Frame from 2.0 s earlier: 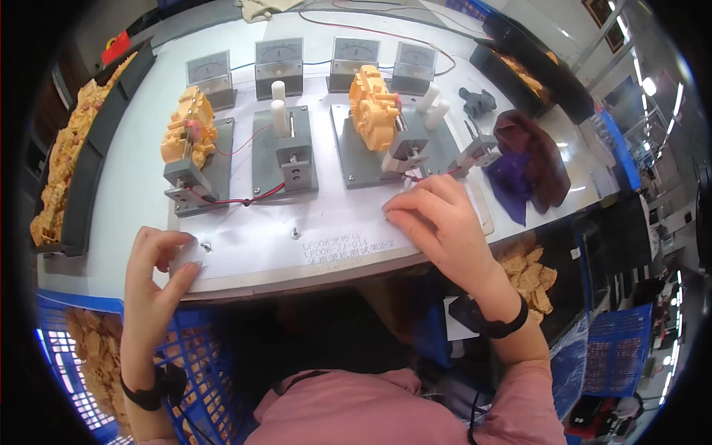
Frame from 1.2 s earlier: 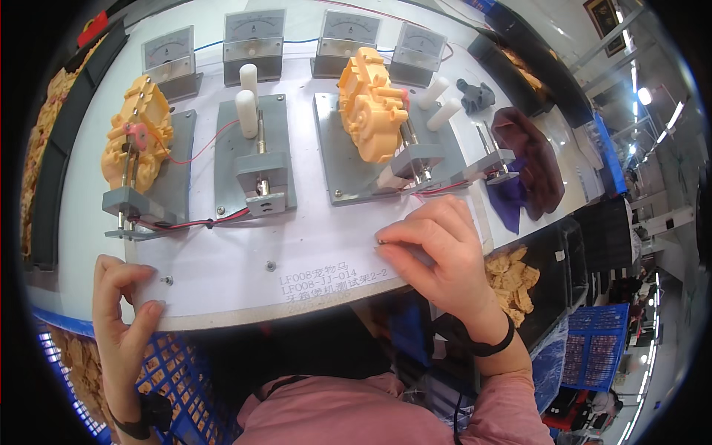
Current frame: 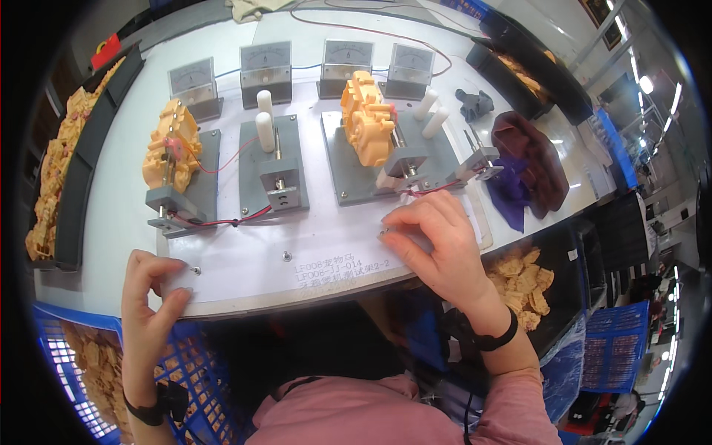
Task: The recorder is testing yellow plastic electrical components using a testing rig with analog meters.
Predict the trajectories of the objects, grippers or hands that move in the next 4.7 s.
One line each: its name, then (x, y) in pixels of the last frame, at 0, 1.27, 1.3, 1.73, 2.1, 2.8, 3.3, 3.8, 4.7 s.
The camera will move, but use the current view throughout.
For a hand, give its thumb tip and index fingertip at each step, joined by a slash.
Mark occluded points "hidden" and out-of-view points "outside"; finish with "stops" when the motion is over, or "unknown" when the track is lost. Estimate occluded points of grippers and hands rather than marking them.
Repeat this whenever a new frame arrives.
right hand: (389, 237)/(397, 226) (390, 238)/(390, 230) (390, 237)/(391, 230) (391, 238)/(391, 231) (389, 238)/(391, 230) (387, 232)/(395, 227) (388, 230)/(396, 225) (388, 230)/(396, 227) outside

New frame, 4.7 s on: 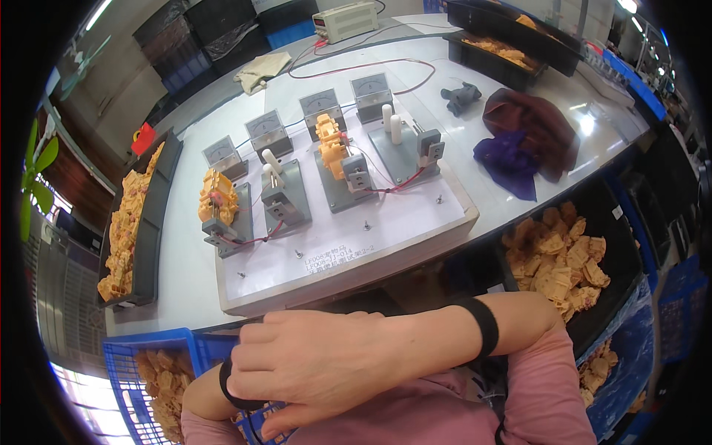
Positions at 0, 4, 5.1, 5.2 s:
yellow plastic gearbox component: (332, 145) (332, 145) (315, 123) (317, 128)
right hand: (277, 424)/(252, 389) (368, 215)/(376, 201) (347, 217)/(350, 177) (354, 211)/(370, 154)

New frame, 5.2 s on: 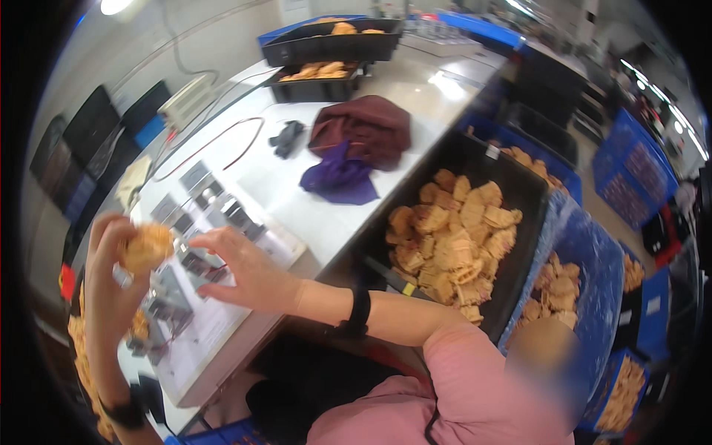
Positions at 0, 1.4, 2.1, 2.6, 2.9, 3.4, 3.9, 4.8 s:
left hand: (142, 270)/(140, 234) (178, 391)/(163, 371) (184, 395)/(165, 372) stops
right hand: (208, 292)/(194, 245) (225, 339)/(210, 332) (182, 368)/(177, 365) stops

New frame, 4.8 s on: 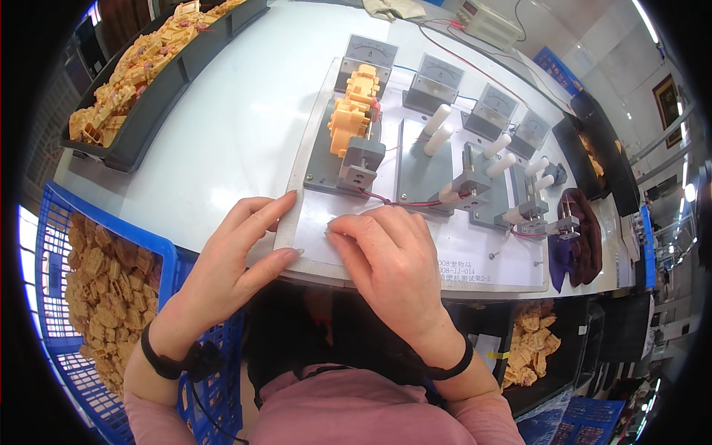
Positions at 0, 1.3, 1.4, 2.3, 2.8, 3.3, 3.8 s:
yellow plastic gearbox component: (354, 110) (354, 110) (354, 110) (354, 110) (354, 110) (354, 110) (409, 55)
left hand: (292, 258)/(291, 196) (292, 254)/(291, 195) (292, 254)/(291, 195) (290, 252)/(291, 193) (282, 259)/(289, 205) (295, 176)/(298, 118) (442, 49)/(416, 6)
right hand: (340, 238)/(344, 229) (336, 235)/(346, 232) (337, 234)/(347, 231) (336, 230)/(351, 229) (343, 230)/(351, 230) (347, 218)/(373, 164) (363, 207)/(372, 158)

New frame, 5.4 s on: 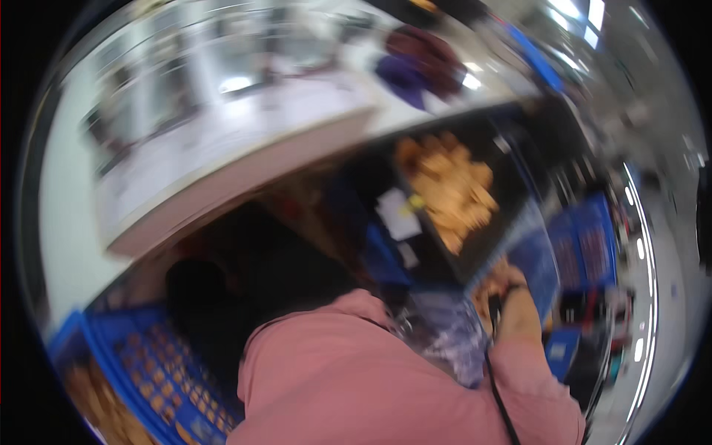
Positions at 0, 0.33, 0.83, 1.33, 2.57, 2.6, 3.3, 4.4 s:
yellow plastic gearbox component: hidden hidden hidden (47, 212) (61, 138) (62, 136) hidden (105, 98)
left hand: (187, 397)/(187, 396) (179, 424)/(178, 424) unknown
right hand: (494, 272)/(500, 267) (503, 263)/(506, 265) (324, 70)/(316, 56) (122, 146)/(124, 96) (116, 185)/(108, 151) (116, 185)/(108, 150) (146, 157)/(134, 126) (170, 136)/(169, 134)

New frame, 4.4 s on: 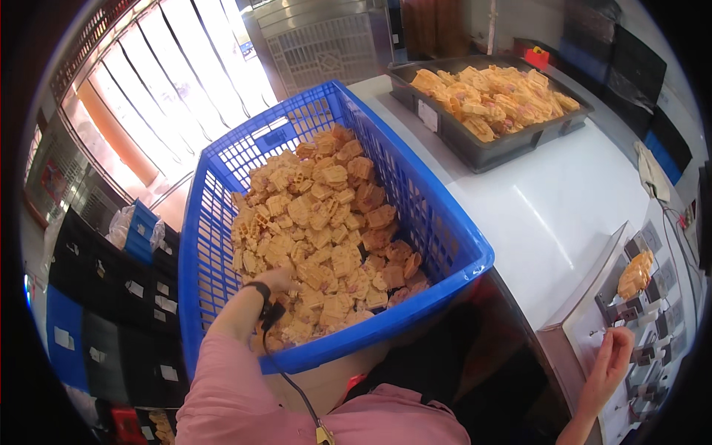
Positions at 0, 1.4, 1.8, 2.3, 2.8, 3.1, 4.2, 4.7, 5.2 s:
yellow plastic gearbox component: hidden hidden (361, 198) (552, 209) (577, 208) (586, 211) (643, 301) (657, 319) (657, 319)
left hand: (301, 291)/(298, 274) (307, 328)/(306, 308) (348, 194)/(359, 184) (581, 204)/(587, 207) (620, 212)/(629, 220) (635, 219)/(639, 230) (664, 310)/(664, 291) (283, 261)/(275, 245) (262, 287)/(258, 273)
right hand: (609, 340)/(609, 337) (606, 339)/(606, 336) (619, 349)/(618, 347) (630, 370)/(646, 354) (626, 370)/(642, 352) (621, 373)/(637, 355) (632, 373)/(646, 357) unknown

